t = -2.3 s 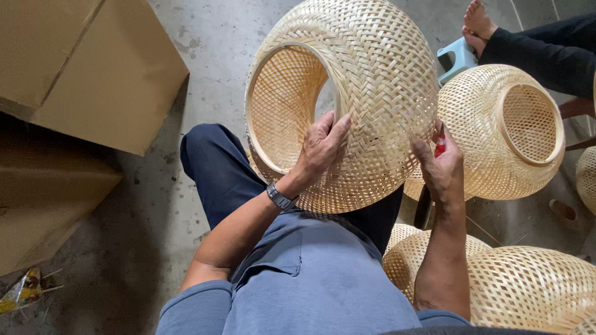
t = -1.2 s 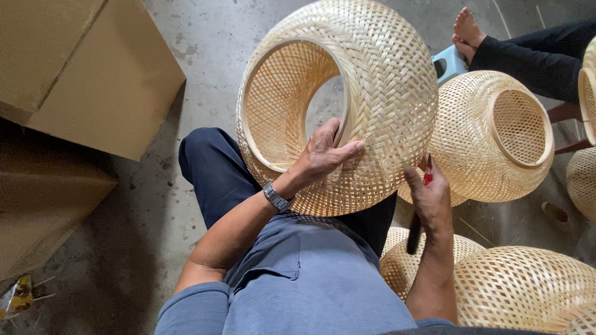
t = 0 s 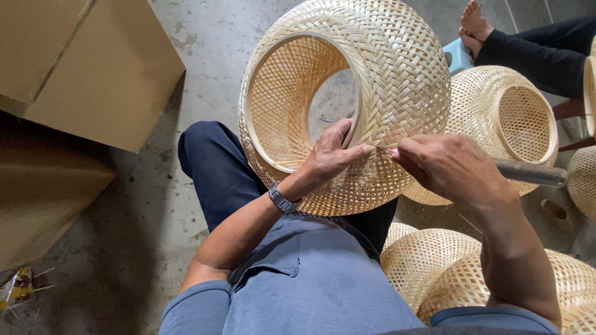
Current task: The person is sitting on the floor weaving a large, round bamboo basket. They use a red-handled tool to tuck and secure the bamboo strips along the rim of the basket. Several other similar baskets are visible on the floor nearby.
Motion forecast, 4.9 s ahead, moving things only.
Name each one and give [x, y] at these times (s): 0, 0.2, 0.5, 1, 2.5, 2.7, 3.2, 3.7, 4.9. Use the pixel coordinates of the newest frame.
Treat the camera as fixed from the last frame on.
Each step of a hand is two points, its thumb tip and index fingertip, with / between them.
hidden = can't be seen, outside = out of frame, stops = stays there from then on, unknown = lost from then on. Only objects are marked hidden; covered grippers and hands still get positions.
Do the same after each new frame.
round woven bamboo basket: [345, 104] [344, 105] [343, 105] [332, 103] stops
long-handled knife with red band: [470, 164] [473, 163] [480, 156] [453, 163] [448, 177] [444, 177] [441, 177] [436, 177] [427, 186]
left hand: [370, 149]/[369, 130] [370, 149]/[368, 130] [371, 149]/[371, 129] [361, 139]/[362, 124] stops
right hand: [394, 163]/[411, 163] [393, 162]/[408, 160] [405, 153]/[414, 152] [396, 146]/[393, 136] [383, 162]/[380, 138] [381, 162]/[380, 139] [380, 163]/[379, 139] [379, 161]/[376, 138] [374, 165]/[374, 134]

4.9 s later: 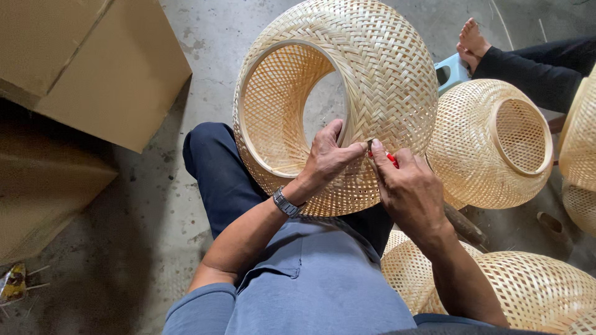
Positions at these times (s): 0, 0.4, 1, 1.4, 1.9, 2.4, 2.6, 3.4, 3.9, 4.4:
long-handled knife with red band: [426, 193] [427, 200] [432, 141] [434, 126] [419, 142] [418, 151] [423, 155] [463, 152] [467, 146] [467, 140]
right hand: [375, 170]/[375, 141] [371, 181]/[371, 158] [386, 150]/[376, 140] [385, 153]/[377, 139] [381, 152]/[373, 143] [381, 159]/[368, 143] [386, 152]/[378, 136] [392, 153]/[402, 147] [392, 156]/[402, 151] [401, 140]/[397, 132]

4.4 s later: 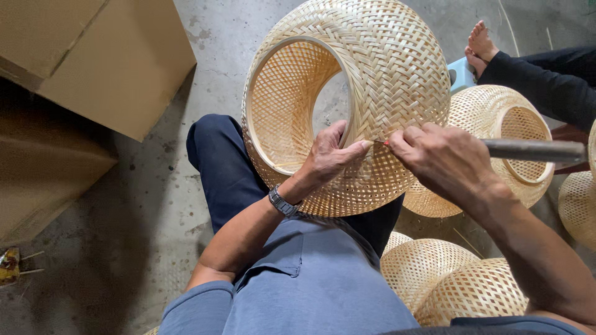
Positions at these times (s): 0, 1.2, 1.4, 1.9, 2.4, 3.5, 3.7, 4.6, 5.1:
long-handled knife with red band: [479, 148] [474, 151] [468, 163] [477, 145] [439, 183] [454, 184] [461, 194] [456, 196] [451, 198]
left hand: [368, 143]/[367, 137] [365, 139]/[365, 135] [365, 139]/[364, 134] [368, 146]/[366, 134] [373, 154]/[367, 141] [374, 159]/[370, 144] [373, 159]/[371, 138] [372, 164]/[370, 135] [370, 164]/[371, 136]
right hand: [411, 144]/[407, 135] [407, 145]/[403, 135] [405, 147]/[407, 145] [445, 127]/[467, 112] [432, 149]/[442, 126] [449, 168]/[448, 172] [428, 167]/[429, 153] [389, 178]/[407, 177] [392, 178]/[399, 160]

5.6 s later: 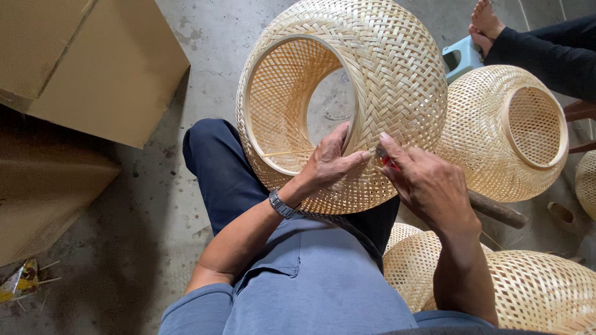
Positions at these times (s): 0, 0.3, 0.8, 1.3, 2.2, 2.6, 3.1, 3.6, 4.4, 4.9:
round woven bamboo basket: [342, 104] [343, 103] [347, 95] [353, 113] [349, 104] [356, 97] [344, 110] [353, 101] [347, 88] [350, 109]
long-handled knife with red band: [449, 190] [443, 188] [445, 188] [468, 170] [481, 158] [474, 152] [454, 155] [468, 181] [425, 206] [467, 187]
left hand: [367, 154]/[367, 126] [369, 154]/[369, 128] [369, 136]/[371, 121] [369, 143]/[373, 133] [361, 137]/[358, 134] [361, 174]/[369, 145] [339, 116]/[363, 120] [360, 132]/[366, 111] [362, 113]/[364, 126] [359, 143]/[356, 143]
right hand: [383, 174]/[383, 138] [382, 170]/[374, 145] [394, 160]/[387, 134] [390, 171]/[373, 140] [473, 104]/[476, 126] [472, 118]/[470, 88] [419, 124]/[440, 94] [462, 150]/[456, 116] [409, 168]/[409, 162] [454, 150]/[445, 151]

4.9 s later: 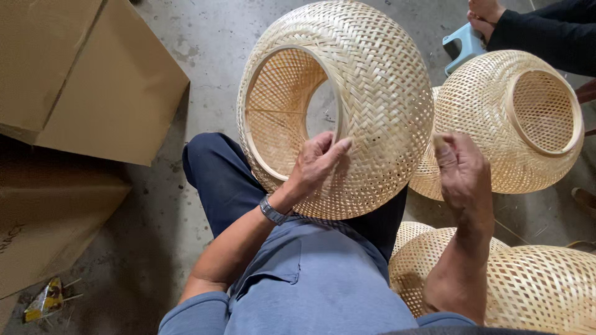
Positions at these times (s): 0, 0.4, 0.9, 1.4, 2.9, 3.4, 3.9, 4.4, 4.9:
round woven bamboo basket: [335, 110] [329, 108] [325, 109] [326, 109] [335, 108] [337, 104] [334, 75] [312, 88] [320, 101]
long-handled knife with red band: [458, 177] [462, 161] [452, 156] [452, 154] [458, 107] [473, 111] [447, 154] [415, 175] [415, 199]
left hand: [346, 142]/[346, 143] [350, 143]/[340, 134] [350, 145]/[334, 142] [352, 145]/[337, 150] [353, 160]/[349, 149] [338, 111]/[341, 127] [355, 105]/[350, 109] [334, 166]/[329, 148] [337, 198]/[339, 172]
right hand: [440, 141]/[434, 142] [401, 153]/[407, 116] [374, 163]/[380, 141] [373, 164]/[378, 138] [441, 56]/[436, 78] [438, 84]/[453, 48] [442, 120]/[439, 101] [400, 150]/[402, 123] [397, 182]/[404, 156]

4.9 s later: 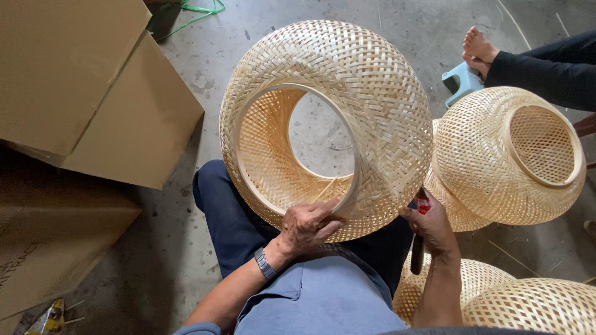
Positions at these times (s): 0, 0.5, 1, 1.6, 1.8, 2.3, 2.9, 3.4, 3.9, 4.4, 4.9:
round woven bamboo basket: [326, 130] [329, 131] [334, 135] [335, 138] [330, 115] [308, 100] [301, 105] [314, 123] stops
long-handled knife with red band: [419, 228] [455, 211] [458, 120] [451, 131] [439, 162] [393, 214] [403, 232] [432, 191] [436, 186] [424, 193] [440, 181]
left hand: [341, 224]/[343, 199] [341, 227]/[342, 201] [341, 229]/[342, 204] [311, 80]/[346, 80] [354, 93]/[358, 85] [360, 145]/[357, 122] [352, 161]/[352, 133] [349, 180]/[351, 148] [350, 186]/[355, 153] stops
right hand: [401, 210]/[409, 184] [450, 176]/[446, 165] [393, 119]/[428, 76] [395, 132]/[425, 98] [388, 155]/[416, 112] [360, 192]/[379, 164] [387, 191]/[394, 181] [392, 170]/[399, 139] [374, 169]/[378, 133] [375, 161]/[373, 138] [415, 147]/[418, 128]

